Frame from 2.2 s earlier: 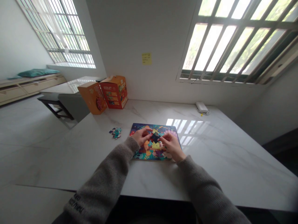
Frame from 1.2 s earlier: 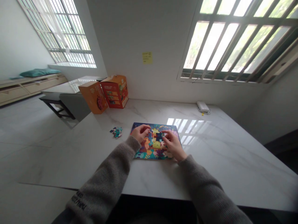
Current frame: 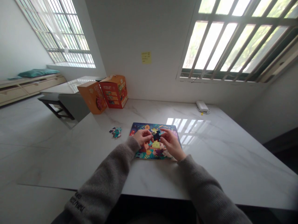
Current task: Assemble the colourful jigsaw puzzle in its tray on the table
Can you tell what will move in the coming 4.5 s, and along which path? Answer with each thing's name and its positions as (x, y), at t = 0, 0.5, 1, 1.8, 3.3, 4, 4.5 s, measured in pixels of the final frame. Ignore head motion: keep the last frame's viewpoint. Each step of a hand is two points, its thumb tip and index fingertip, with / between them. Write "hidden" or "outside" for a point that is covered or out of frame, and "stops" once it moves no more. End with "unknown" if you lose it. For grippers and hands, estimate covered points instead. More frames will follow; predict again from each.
dark navy jigsaw piece: (156, 136) (172, 131) (171, 133) (168, 136) (173, 136) (175, 138) hidden
teal jigsaw piece with white patches: (117, 132) (117, 132) (117, 132) (116, 133) (162, 145) stops
left hand: (155, 137)/(151, 139) (142, 123)/(142, 124) (144, 125)/(144, 126) (118, 138)/(118, 130) (160, 150)/(163, 144) stops
right hand: (161, 137)/(160, 130) (176, 129)/(173, 126) (174, 130)/(172, 130) (170, 132)/(167, 132) (176, 132)/(173, 131) (178, 134)/(175, 133) (168, 143)/(167, 142)

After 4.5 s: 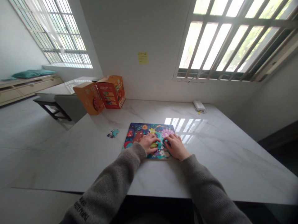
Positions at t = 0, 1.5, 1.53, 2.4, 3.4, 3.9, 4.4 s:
teal jigsaw piece with white patches: (159, 144) (159, 145) (159, 145) (159, 145) (161, 141) (159, 139) (153, 142)
left hand: (157, 150)/(160, 142) (156, 149)/(158, 144) (156, 149)/(158, 144) (156, 149)/(159, 140) (158, 139)/(157, 138) (158, 144)/(160, 136) (152, 141)/(150, 138)
right hand: (165, 142)/(164, 141) (162, 150)/(158, 144) (162, 149)/(158, 144) (163, 149)/(159, 138) (165, 139)/(164, 139) (164, 137)/(163, 135) (156, 142)/(154, 139)

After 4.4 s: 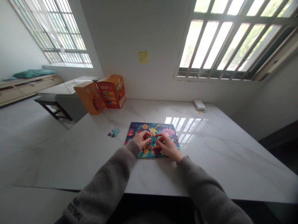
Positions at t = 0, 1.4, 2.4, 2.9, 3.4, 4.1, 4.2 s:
teal jigsaw piece with white patches: (153, 141) (153, 147) (152, 147) (152, 147) (152, 147) hidden hidden
light turquoise jigsaw piece: (115, 132) (115, 132) (115, 132) (115, 132) (116, 132) (157, 138) (156, 143)
left hand: (152, 140)/(150, 137) (148, 147)/(149, 147) (117, 134)/(113, 131) (116, 134)/(113, 127) (116, 134)/(113, 128) (155, 140)/(155, 139) (152, 142)/(154, 143)
right hand: (156, 141)/(155, 138) (177, 138)/(175, 134) (175, 140)/(175, 132) (175, 140)/(174, 131) (174, 140)/(174, 131) (162, 137)/(159, 135) (161, 140)/(157, 139)

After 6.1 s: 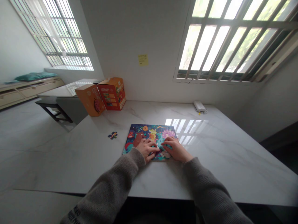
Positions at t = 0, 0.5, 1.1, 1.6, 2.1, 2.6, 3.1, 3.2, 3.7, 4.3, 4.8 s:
dark navy jigsaw piece: hidden (174, 141) (158, 141) (155, 142) (164, 137) (161, 140) (165, 137) (166, 138) (169, 140) (170, 141) (169, 143)
navy and orange patterned jigsaw piece: (113, 135) (113, 135) (113, 135) (113, 135) (113, 135) (113, 135) (113, 135) (113, 135) (148, 137) (153, 136) (152, 134)
left hand: (155, 154)/(160, 151) (156, 155)/(160, 151) (153, 139)/(153, 137) (152, 138)/(150, 140) (142, 136)/(144, 136) (121, 134)/(119, 129) (115, 136)/(113, 132) (116, 132)/(114, 133) (150, 137)/(146, 135) (152, 135)/(152, 136) (149, 131)/(150, 131)
right hand: (164, 145)/(161, 145) (174, 141)/(177, 139) (162, 138)/(164, 141) (158, 143)/(155, 137) (167, 136)/(165, 133) (165, 138)/(162, 135) (169, 136)/(167, 133) (169, 136)/(167, 133) (171, 136)/(169, 135) (172, 138)/(169, 136) (171, 139)/(168, 136)

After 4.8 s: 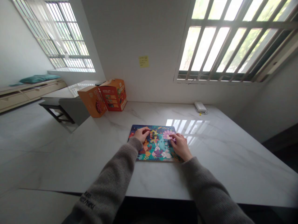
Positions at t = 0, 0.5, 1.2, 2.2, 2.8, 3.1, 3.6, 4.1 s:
dark navy jigsaw piece: (170, 143) hidden hidden hidden (170, 142) (170, 142) (172, 142) (163, 137)
left hand: (150, 132)/(151, 131) (151, 132)/(149, 132) (144, 134)/(148, 133) (148, 136)/(152, 135) (151, 138)/(154, 135) (150, 138)/(153, 135) (150, 139)/(153, 135) (147, 132)/(150, 132)
right hand: (172, 139)/(169, 137) (156, 138)/(152, 136) (158, 133)/(154, 133) (162, 132)/(156, 132) (168, 134)/(165, 133) (173, 142)/(173, 138) (171, 145)/(172, 140) (166, 138)/(162, 131)

